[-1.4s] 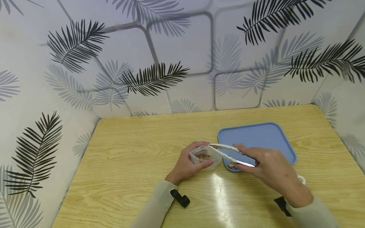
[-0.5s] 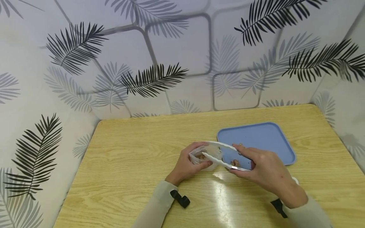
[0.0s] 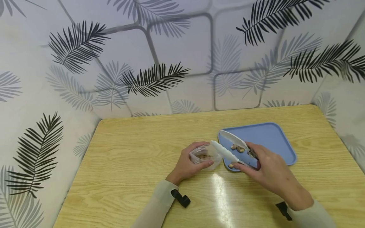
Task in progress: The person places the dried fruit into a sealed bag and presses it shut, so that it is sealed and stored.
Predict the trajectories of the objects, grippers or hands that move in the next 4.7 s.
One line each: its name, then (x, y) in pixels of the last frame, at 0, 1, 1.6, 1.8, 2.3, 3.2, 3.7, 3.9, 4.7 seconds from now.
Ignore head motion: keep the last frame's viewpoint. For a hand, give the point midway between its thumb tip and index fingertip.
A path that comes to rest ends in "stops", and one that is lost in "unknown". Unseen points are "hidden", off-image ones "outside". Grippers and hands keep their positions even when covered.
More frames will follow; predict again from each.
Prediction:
white-tipped metal tongs: (236, 151) (256, 156) (257, 160) (257, 160) (259, 161) (260, 159) (255, 157) (251, 157) (236, 158)
dried fruit piece: (239, 148) (239, 148) (239, 148) (239, 148) (238, 148) (237, 145) (232, 142) (228, 142) (211, 146)
right hand: (237, 151) (254, 154) (256, 159) (256, 160) (256, 161) (258, 159) (253, 157) (249, 157) (236, 158)

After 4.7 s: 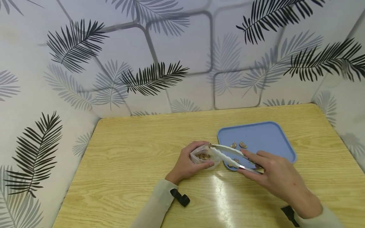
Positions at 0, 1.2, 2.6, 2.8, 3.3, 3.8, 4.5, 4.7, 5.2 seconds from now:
white-tipped metal tongs: (236, 158) (231, 160) (253, 157) (255, 157) (261, 156) stops
right hand: (235, 157) (232, 159) (250, 158) (253, 157) (259, 157) stops

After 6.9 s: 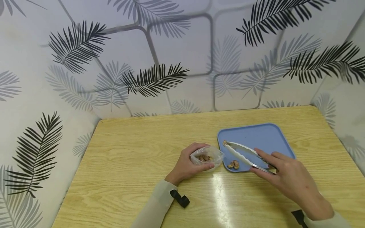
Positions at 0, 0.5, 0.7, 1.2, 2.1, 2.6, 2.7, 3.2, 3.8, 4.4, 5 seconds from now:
white-tipped metal tongs: (250, 156) (245, 157) (242, 158) (236, 160) (230, 161) (228, 160) (228, 160) (237, 159) (246, 155) (251, 156) (251, 157)
dried fruit piece: (226, 143) (220, 144) (216, 146) (210, 148) (205, 151) hidden hidden hidden hidden hidden hidden
right hand: (247, 157) (243, 157) (240, 157) (235, 158) (230, 160) (230, 159) (230, 159) (236, 159) (244, 155) (249, 154) (249, 154)

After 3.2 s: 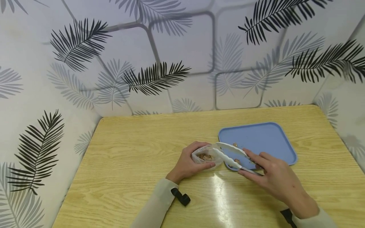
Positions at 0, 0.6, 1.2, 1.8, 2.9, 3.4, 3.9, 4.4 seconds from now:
white-tipped metal tongs: (238, 158) (247, 154) (252, 155) (252, 156) (253, 156) (252, 155) (248, 155) (241, 159)
dried fruit piece: (234, 145) (234, 145) (234, 145) (235, 146) (234, 144) (233, 142) (227, 142) (219, 147)
right hand: (237, 158) (245, 154) (250, 153) (250, 154) (250, 154) (251, 153) (246, 155) (239, 158)

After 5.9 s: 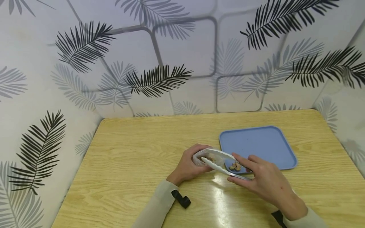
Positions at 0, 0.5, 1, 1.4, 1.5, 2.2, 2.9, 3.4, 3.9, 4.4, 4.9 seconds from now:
white-tipped metal tongs: (227, 164) (230, 164) (239, 165) (250, 163) (253, 163) (260, 169) (260, 173) (258, 172) (258, 166) (259, 160) (252, 158)
dried fruit piece: (238, 167) (238, 167) (238, 167) (238, 167) (238, 167) (238, 167) (238, 166) (238, 165) (238, 161) (238, 154) (230, 152)
right hand: (227, 163) (231, 163) (239, 164) (248, 163) (251, 163) (256, 166) (255, 170) (254, 170) (255, 166) (257, 160) (250, 157)

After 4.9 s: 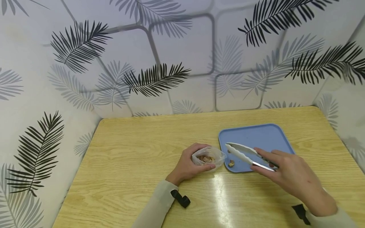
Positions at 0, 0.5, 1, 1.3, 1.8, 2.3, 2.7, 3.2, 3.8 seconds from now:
white-tipped metal tongs: (252, 156) (243, 155) (235, 157) (229, 158) (223, 158) (230, 155) (238, 154) (248, 156) (254, 161)
dried fruit piece: (229, 151) (221, 150) hidden hidden hidden hidden hidden hidden hidden
right hand: (249, 156) (241, 155) (233, 156) (229, 156) (223, 156) (229, 154) (237, 154) (245, 155) (252, 159)

